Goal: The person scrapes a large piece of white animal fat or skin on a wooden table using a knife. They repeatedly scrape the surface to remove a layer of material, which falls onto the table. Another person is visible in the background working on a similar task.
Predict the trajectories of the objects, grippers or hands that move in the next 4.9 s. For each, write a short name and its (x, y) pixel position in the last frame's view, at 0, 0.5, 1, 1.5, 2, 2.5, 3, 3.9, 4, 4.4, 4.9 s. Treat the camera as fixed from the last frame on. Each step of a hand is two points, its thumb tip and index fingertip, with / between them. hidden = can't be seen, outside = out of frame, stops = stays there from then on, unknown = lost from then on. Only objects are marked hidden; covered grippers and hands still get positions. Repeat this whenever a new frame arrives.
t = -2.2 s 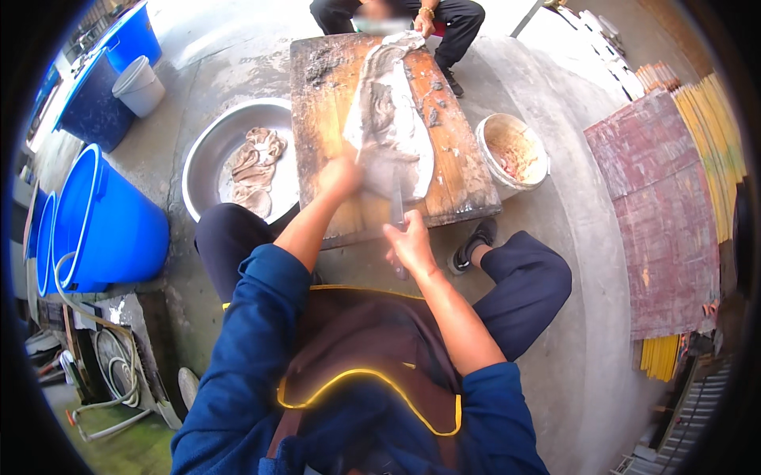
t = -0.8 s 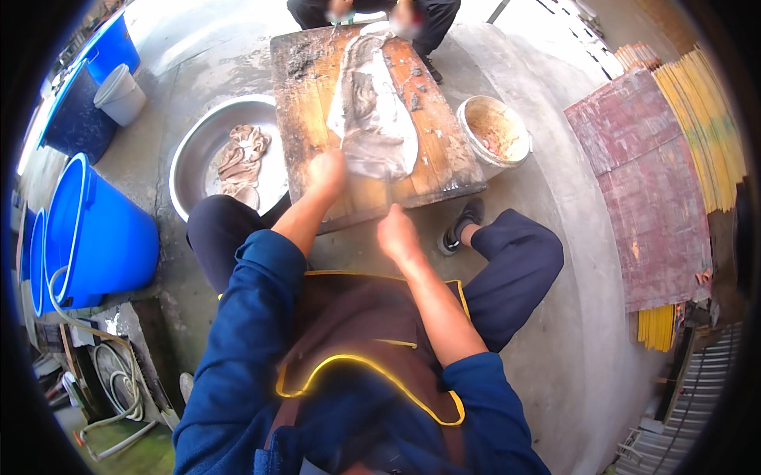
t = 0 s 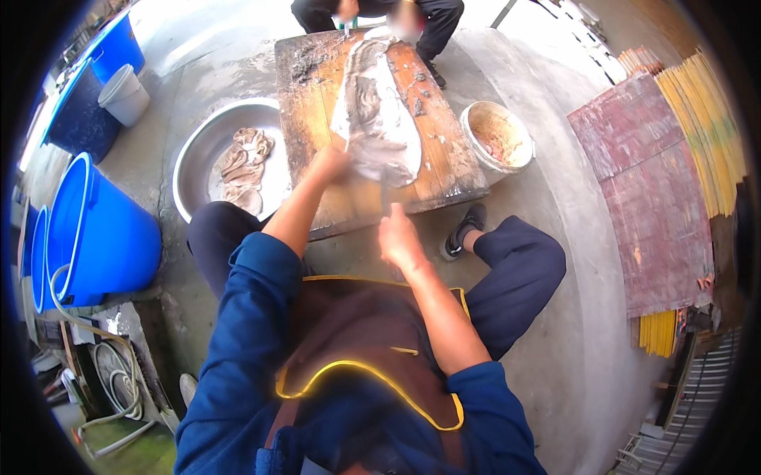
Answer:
metal knife: (386, 204) (405, 217) (376, 188) (382, 192) (407, 201) (414, 206) (399, 193) (403, 197) (431, 193) (425, 189) (375, 188)
left hand: (347, 156)/(342, 166) (357, 151)/(345, 154) (354, 155)/(345, 157) (344, 156)/(342, 158) (341, 156)/(338, 158) (360, 146)/(353, 151) (352, 164)/(347, 163) (346, 168)/(341, 169) (347, 164)/(344, 169) (348, 154)/(352, 155) (353, 168)/(346, 168)
right hand: (385, 221)/(389, 221) (409, 233)/(411, 210) (369, 209)/(382, 182) (375, 222)/(385, 189) (398, 228)/(407, 198) (417, 219)/(418, 193) (395, 220)/(399, 191) (411, 225)/(408, 194) (435, 220)/(432, 191) (432, 205)/(426, 181) (390, 208)/(377, 184)

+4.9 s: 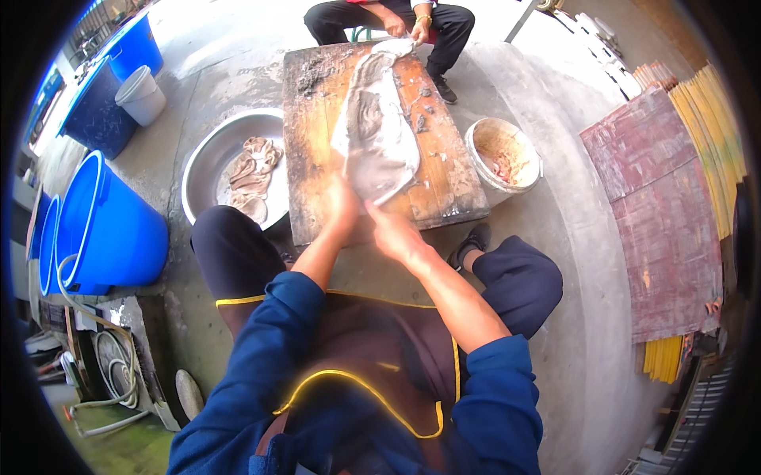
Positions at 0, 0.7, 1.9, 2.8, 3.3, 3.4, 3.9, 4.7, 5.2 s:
metal knife: (367, 204) (393, 205) (370, 206) (373, 199) (412, 177) (414, 184) (410, 162) (418, 170) (386, 182)
right hand: (382, 225)/(370, 201) (406, 231)/(395, 205) (392, 229)/(380, 204) (403, 209)/(383, 190) (423, 201)/(410, 183) (428, 201)/(416, 185) (419, 177)/(415, 167) (427, 187)/(414, 171) (404, 192)/(396, 182)

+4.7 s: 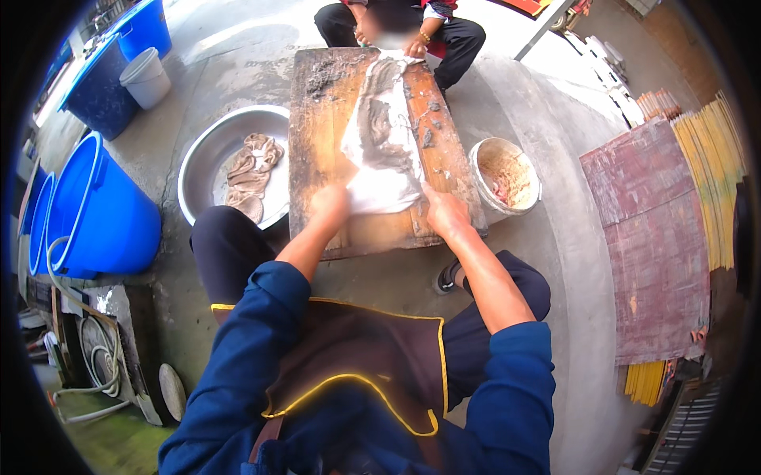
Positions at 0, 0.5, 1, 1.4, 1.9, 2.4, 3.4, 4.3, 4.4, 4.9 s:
metal knife: (423, 185) (390, 194) (421, 189) (392, 178) (396, 183) (414, 184) (380, 160) (378, 167) (393, 172) (382, 175)
right hand: (430, 202)/(419, 185) (408, 206)/(401, 195) (433, 202)/(423, 185) (403, 191)/(394, 176) (413, 197)/(405, 180) (422, 201)/(417, 180) (386, 181)/(381, 158) (383, 187)/(384, 165) (395, 190)/(397, 168) (384, 193)/(386, 170)

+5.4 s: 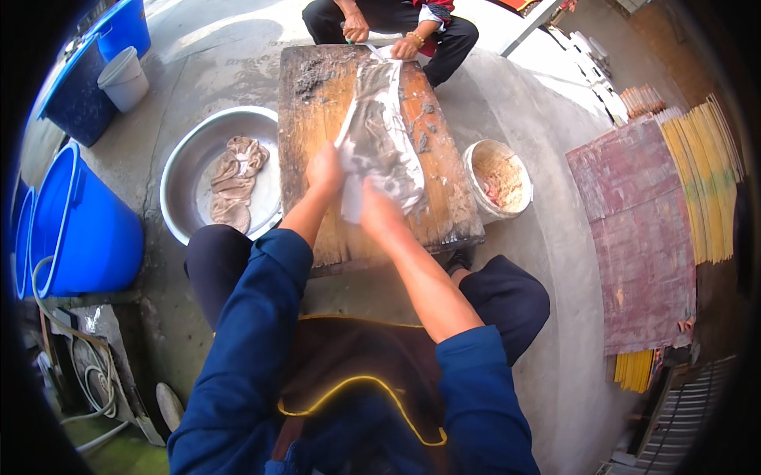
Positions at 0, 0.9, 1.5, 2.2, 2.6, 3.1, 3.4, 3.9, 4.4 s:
metal knife: (365, 184) (392, 189) (384, 185) (377, 184) (413, 179) (384, 186) (419, 178) (422, 180) (397, 189)
left hand: (330, 154)/(330, 153) (346, 161)/(346, 152) (347, 170)/(345, 167) (345, 169)/(341, 166) (359, 174)/(361, 161) (357, 177)/(355, 172) (354, 177)/(352, 172) (358, 178)/(358, 173) (379, 200)/(378, 196)
right hand: (373, 206)/(370, 180) (397, 208)/(395, 183) (388, 208)/(388, 182) (388, 207)/(386, 183) (419, 201)/(412, 181) (400, 206)/(392, 189) (429, 203)/(421, 180) (433, 204)/(424, 184) (417, 209)/(402, 190)

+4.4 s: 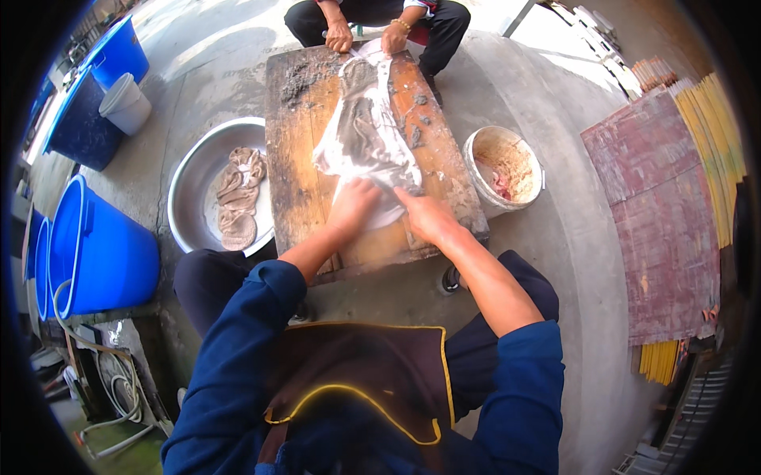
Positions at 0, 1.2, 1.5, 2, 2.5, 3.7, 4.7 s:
metal knife: (394, 189) (418, 208) (432, 205) (419, 232) (444, 192) (449, 176) (443, 182)
left hand: (376, 201)/(374, 198) (394, 239)/(396, 233) (389, 226)/(386, 221) (402, 249)/(406, 242) (400, 246)/(406, 240) (412, 230)/(415, 213) (419, 244)/(417, 225)
right hand: (415, 208)/(398, 189) (432, 227)/(423, 209) (442, 222)/(436, 203) (440, 241)/(433, 236) (461, 201)/(463, 200) (462, 189)/(464, 191) (456, 195)/(460, 196)

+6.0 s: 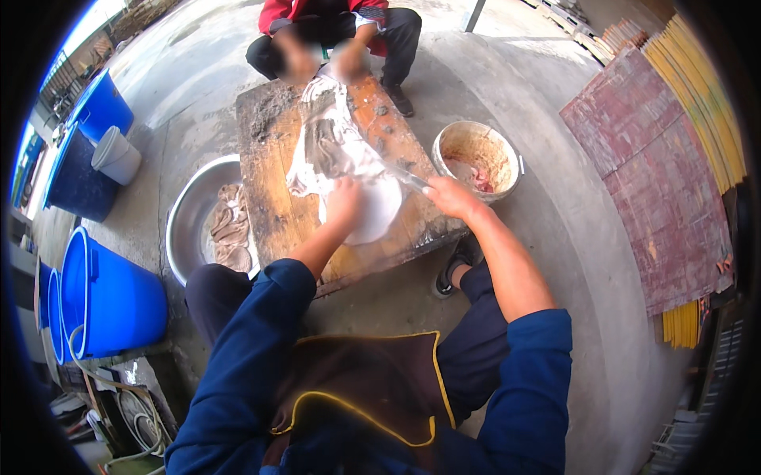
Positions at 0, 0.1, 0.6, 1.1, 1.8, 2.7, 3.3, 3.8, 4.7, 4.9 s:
metal knife: (413, 180) (410, 184) (393, 200) (397, 190) (399, 181) (397, 176) (382, 215) (390, 201) (405, 178) (408, 178)
left hand: (363, 198)/(356, 193) (363, 199)/(356, 195) (361, 205)/(360, 200) (359, 219)/(357, 215) (367, 207)/(363, 205) (371, 198)/(369, 194) (375, 236)/(367, 233) (374, 239)/(367, 235) (378, 230)/(369, 230) (363, 211)/(356, 208)
right hand: (424, 190)/(430, 194) (421, 193)/(425, 196) (408, 207)/(414, 210) (410, 200)/(416, 202) (406, 190)/(410, 192) (407, 183)/(414, 188) (400, 220)/(406, 219) (408, 208)/(416, 209) (417, 186)/(423, 186) (418, 188)/(425, 189)

